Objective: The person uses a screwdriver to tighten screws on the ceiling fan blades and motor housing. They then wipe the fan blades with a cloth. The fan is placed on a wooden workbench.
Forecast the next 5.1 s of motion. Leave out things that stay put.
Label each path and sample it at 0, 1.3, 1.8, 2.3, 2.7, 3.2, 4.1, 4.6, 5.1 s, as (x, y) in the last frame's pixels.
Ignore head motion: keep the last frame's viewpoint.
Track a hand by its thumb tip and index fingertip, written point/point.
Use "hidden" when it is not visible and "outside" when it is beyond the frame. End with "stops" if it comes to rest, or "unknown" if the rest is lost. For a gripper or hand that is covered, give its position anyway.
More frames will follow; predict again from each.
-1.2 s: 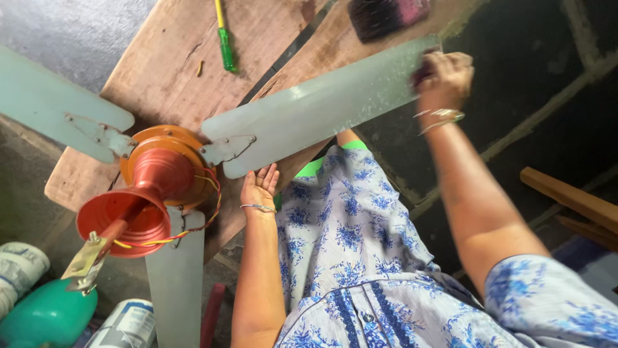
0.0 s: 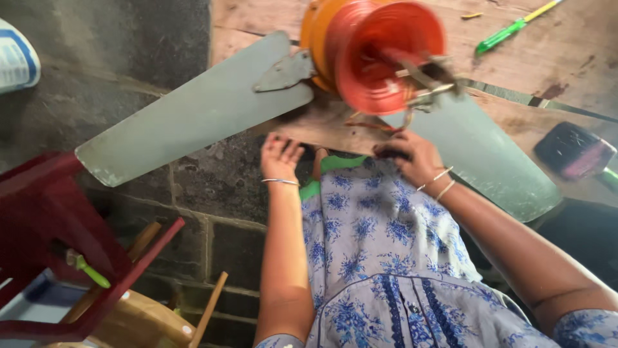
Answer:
dark maroon cloth: (391, 153) (193, 59) (134, 105) (121, 149) (155, 149) (141, 183) (167, 323) outside outside
left hand: (274, 144)/(273, 135) (166, 161)/(179, 154) (163, 165)/(176, 158) (149, 160)/(167, 130) (166, 148)/(184, 129) (164, 211)/(167, 206) (169, 342)/(175, 322) outside outside/(204, 340)
right hand: (391, 163)/(376, 150) (209, 75)/(191, 56) (141, 109)/(125, 101) (138, 149)/(126, 150) (152, 156)/(141, 155) (125, 170)/(112, 162) (183, 312)/(177, 301) outside outside/(217, 347)

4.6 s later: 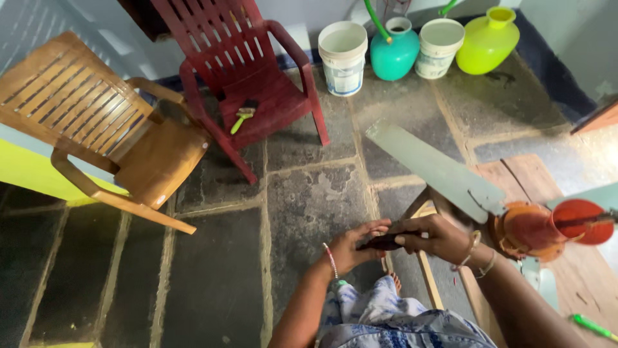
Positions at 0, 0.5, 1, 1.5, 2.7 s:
dark maroon cloth: (384, 241) (355, 238) (392, 260) (392, 264) (360, 258)
left hand: (382, 253)/(383, 227) (360, 240)/(366, 237) (383, 253)/(383, 250) (380, 250)/(383, 245) (342, 248)/(349, 225)
right hand: (399, 243)/(388, 234) (368, 257)/(372, 246) (395, 256)/(392, 257) (409, 269)/(407, 257) (396, 271)/(391, 260)

